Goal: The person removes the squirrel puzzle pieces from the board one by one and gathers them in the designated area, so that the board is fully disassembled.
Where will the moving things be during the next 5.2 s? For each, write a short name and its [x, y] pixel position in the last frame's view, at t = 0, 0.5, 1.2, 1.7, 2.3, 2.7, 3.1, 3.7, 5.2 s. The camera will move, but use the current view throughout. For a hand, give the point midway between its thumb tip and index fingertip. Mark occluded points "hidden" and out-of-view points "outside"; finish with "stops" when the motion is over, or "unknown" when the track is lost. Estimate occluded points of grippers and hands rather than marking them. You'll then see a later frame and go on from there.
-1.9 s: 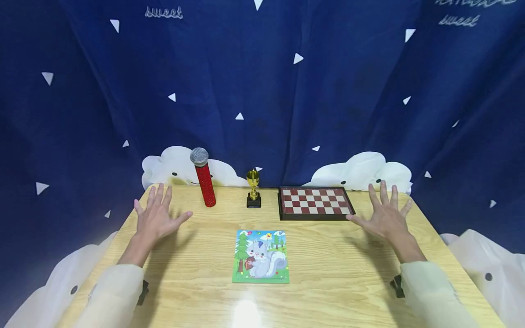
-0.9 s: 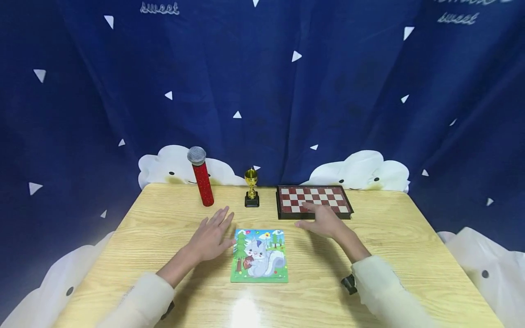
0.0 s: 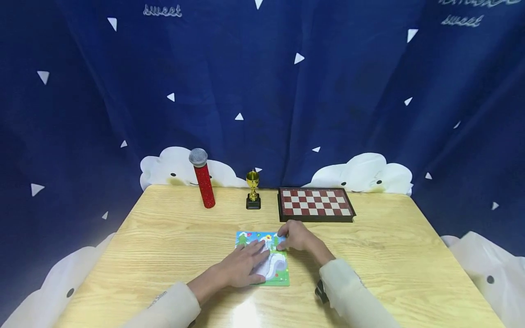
puzzle piece with sun and small trees: [276, 241] [275, 241] [275, 240] [276, 238] [311, 233] [335, 237] [344, 240] stops
right hand: [280, 242] [280, 245] [279, 240] [283, 233] [318, 225] [340, 230] [349, 234] [348, 231] [271, 238]

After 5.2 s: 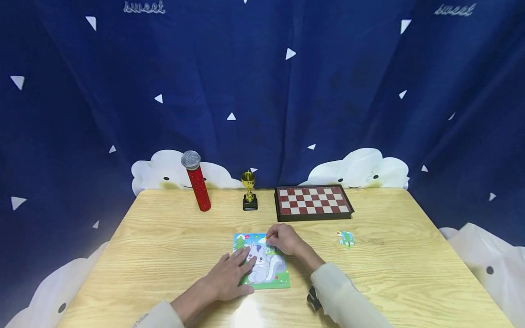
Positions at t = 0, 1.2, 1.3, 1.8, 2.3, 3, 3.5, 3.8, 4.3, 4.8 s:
puzzle piece with blue sky and ear tips: [259, 241] [259, 240] [263, 239] [293, 234] [318, 235] [324, 236] stops
right hand: [269, 240] [270, 235] [273, 234] [302, 229] [328, 231] [332, 232] [320, 230] [295, 233] [266, 240] [252, 244]

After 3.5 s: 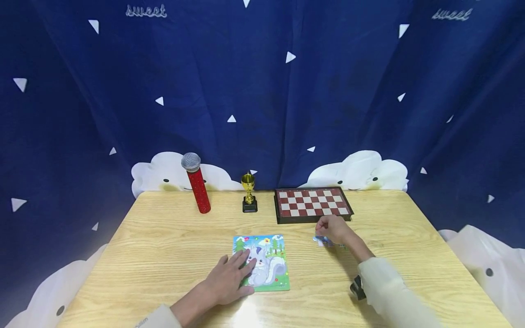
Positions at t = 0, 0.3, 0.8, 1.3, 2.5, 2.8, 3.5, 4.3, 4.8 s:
puzzle piece with green treetop: [241, 243] [241, 243] [241, 243] [241, 243] [240, 243] [252, 239] [294, 237] [304, 241] [305, 238]
right hand: [319, 232] [294, 235] [266, 241] [251, 245] [252, 237] [263, 232] [303, 229] [310, 233] [305, 233]

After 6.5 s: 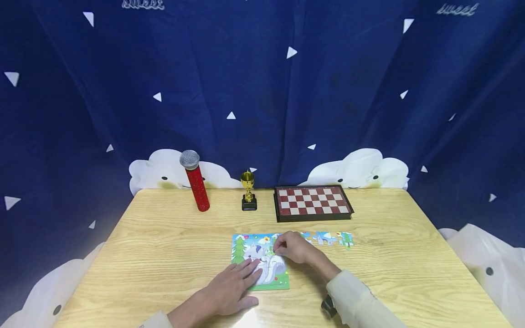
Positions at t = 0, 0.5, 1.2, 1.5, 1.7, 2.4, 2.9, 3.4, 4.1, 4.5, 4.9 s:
puzzle piece with squirrel tail top: [276, 260] [276, 257] [314, 250] [334, 253] [343, 256] [352, 260] stops
right hand: [278, 251] [281, 247] [321, 241] [339, 243] [348, 246] [358, 251] [342, 243] [299, 240] [266, 248] stops

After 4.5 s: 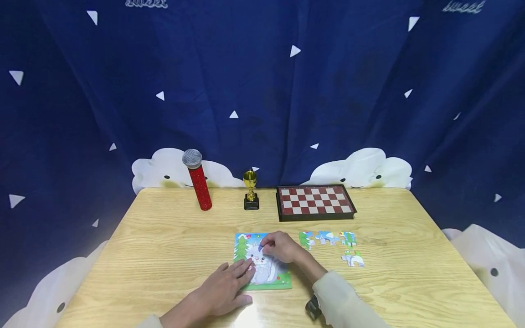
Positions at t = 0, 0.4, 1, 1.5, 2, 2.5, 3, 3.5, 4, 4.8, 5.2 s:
puzzle piece with squirrel face: [262, 258] [261, 257] [272, 255] [303, 255] [329, 259] stops
right hand: [265, 248] [265, 248] [277, 240] [306, 241] [332, 244] [334, 249] [332, 244] [299, 240] [264, 247] [254, 255] [254, 253]

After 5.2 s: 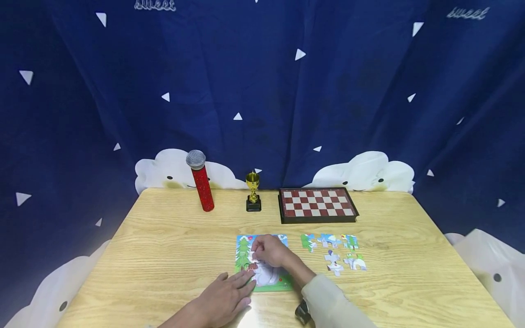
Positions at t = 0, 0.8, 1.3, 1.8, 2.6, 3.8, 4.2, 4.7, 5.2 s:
puzzle piece with tree and acorn top: [247, 259] [258, 257] [295, 256] [311, 262] [315, 263] hidden hidden hidden hidden
puzzle piece with grass and tail base: [284, 282] [284, 282] [284, 282] [284, 282] [284, 282] [284, 282] [286, 279] [284, 274] [311, 273]
left hand: [256, 291] [256, 291] [257, 290] [257, 291] [257, 291] [265, 295] stops
right hand: [256, 255] [266, 250] [301, 248] [317, 254] [321, 250] [282, 265] [282, 264] [285, 260] [313, 258]

